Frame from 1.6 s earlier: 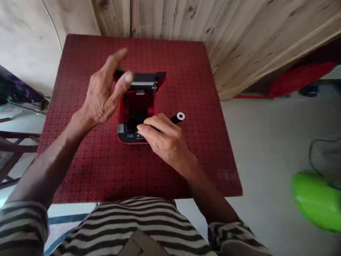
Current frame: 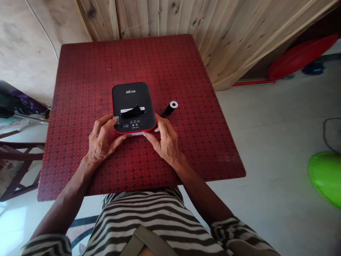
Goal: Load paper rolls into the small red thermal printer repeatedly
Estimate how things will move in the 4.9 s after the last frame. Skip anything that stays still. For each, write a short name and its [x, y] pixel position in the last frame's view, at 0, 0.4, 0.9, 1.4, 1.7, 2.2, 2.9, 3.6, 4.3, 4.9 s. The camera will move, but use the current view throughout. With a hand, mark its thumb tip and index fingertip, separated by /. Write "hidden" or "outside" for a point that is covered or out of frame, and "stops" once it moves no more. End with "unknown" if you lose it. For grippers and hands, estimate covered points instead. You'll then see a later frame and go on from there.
black paper roll with white core: hidden hidden hidden hidden [132, 108] [133, 108] [139, 101] [142, 160] stops
black paper roll with white core: [171, 107] [171, 107] [171, 107] [171, 107] [171, 107] [171, 107] [171, 107] [171, 107] [178, 106] [132, 109]
left hand: [125, 136]/[118, 118] [128, 137]/[118, 118] [127, 136]/[119, 119] [128, 135]/[118, 121] [127, 135]/[118, 122] [129, 137]/[118, 115] [130, 137]/[119, 115] [132, 137]/[122, 113] [133, 139]/[122, 116] [134, 140]/[122, 116]
right hand: [144, 132]/[150, 112] [144, 133]/[151, 113] [143, 133]/[150, 115] [144, 132]/[150, 118] [144, 133]/[150, 119] [134, 106]/[129, 105] [142, 109]/[137, 100] [159, 146]/[160, 141] [173, 113]/[169, 94] [135, 109]/[130, 108]

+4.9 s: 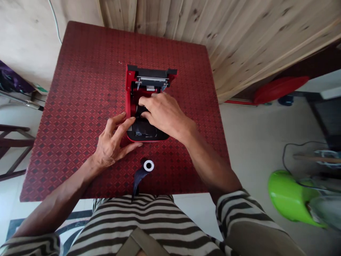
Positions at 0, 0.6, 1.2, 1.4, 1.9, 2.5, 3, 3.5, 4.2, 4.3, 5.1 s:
black paper roll with white core: [142, 110] [146, 120] [147, 114] stops
left hand: [141, 144]/[135, 118] [138, 146]/[129, 115] [144, 88]/[144, 67] [138, 122]/[145, 107] [139, 147]/[146, 114] [136, 145]/[131, 123] stops
right hand: [145, 112]/[140, 109] [142, 125]/[138, 117] [154, 134]/[147, 134] [155, 132]/[147, 133] [154, 131]/[149, 130] [174, 126]/[166, 130] [168, 124]/[159, 129] [168, 124]/[160, 130] [171, 122]/[164, 123] [173, 118]/[167, 117] [146, 114]/[144, 113]

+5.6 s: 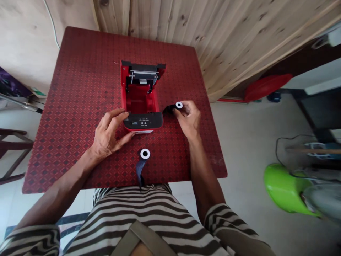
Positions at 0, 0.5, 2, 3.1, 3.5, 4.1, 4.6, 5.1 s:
black paper roll with white core: [144, 155] [144, 155] [140, 108] hidden hidden hidden hidden hidden
left hand: [133, 133]/[129, 114] [134, 135]/[130, 113] [134, 135]/[131, 115] [134, 118]/[143, 108] [139, 131]/[142, 109] [132, 133]/[127, 111] [133, 132]/[128, 113] [132, 131]/[128, 114]
right hand: [174, 109]/[177, 104] [160, 148]/[160, 142] [146, 106]/[132, 106] [150, 118]/[139, 119] [150, 119]/[140, 118] [163, 112]/[157, 110] [161, 112]/[151, 112] [161, 112]/[151, 112]

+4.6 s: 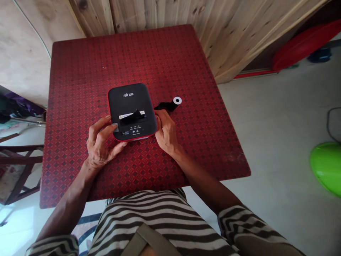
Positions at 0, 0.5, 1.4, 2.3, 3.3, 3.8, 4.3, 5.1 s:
small red and black thermal printer: [132, 112] [132, 112] [130, 107] [130, 107] [128, 107] [130, 108] [130, 107] [130, 105]
black paper roll with white core: hidden hidden [129, 110] [128, 108] [150, 158] stops
black paper roll with white core: [175, 103] [175, 103] [175, 103] [175, 103] [175, 103] [189, 105] [131, 110] [132, 109]
right hand: [156, 116]/[146, 115] [155, 116]/[146, 116] [156, 105]/[149, 106] [129, 111]/[126, 110] [182, 125]/[181, 120] [182, 114]/[185, 102] [138, 112]/[129, 111] [136, 109]/[131, 116]

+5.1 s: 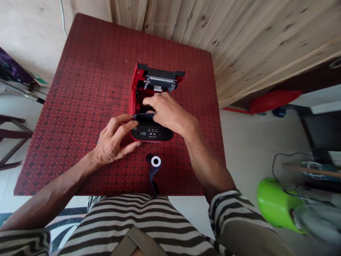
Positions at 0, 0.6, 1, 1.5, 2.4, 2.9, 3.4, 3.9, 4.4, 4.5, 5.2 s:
small red and black thermal printer: [153, 105] [155, 108] [155, 113] [153, 114] [150, 113] [149, 113] [148, 112] [151, 107] stops
black paper roll with white core: [147, 109] [150, 112] [150, 112] [150, 112] [150, 112] [150, 112] [150, 112] [150, 112] [144, 110] [145, 109] [180, 117]
left hand: [139, 143]/[139, 122] [140, 109]/[138, 82] [156, 93]/[157, 85] [146, 139]/[152, 115] [136, 140]/[135, 121] [134, 140]/[136, 121] [138, 141]/[134, 124] stops
right hand: [151, 110]/[144, 116] [153, 122]/[147, 129] [161, 128]/[151, 131] [160, 129]/[150, 130] [166, 119]/[159, 124] [166, 120]/[160, 124] [165, 121]/[159, 124] [176, 110]/[169, 110] [143, 104]/[139, 109] [145, 108]/[141, 109] [176, 119]/[179, 114]

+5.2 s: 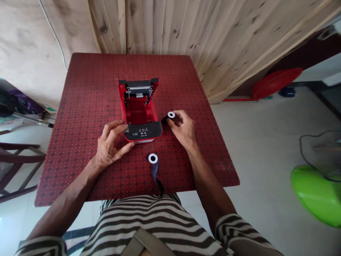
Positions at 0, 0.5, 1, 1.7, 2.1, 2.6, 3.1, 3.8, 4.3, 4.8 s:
black paper roll with white core: [153, 159] [153, 159] [160, 143] [138, 115] [137, 118] [138, 121] hidden hidden hidden hidden
left hand: [133, 143]/[126, 127] [134, 144]/[127, 127] [134, 144]/[127, 127] [135, 144]/[128, 127] [135, 145]/[128, 127] [133, 144]/[126, 125] [134, 93]/[127, 72] [132, 114]/[140, 105] [134, 130]/[137, 119] [137, 150]/[139, 120]
right hand: [167, 120]/[169, 115] [166, 152]/[163, 144] [156, 149]/[149, 140] [141, 114]/[138, 119] [140, 113]/[137, 120] [143, 127]/[131, 119] [143, 123]/[139, 126] [147, 130]/[138, 130] [151, 133]/[142, 136] [154, 134]/[151, 125]

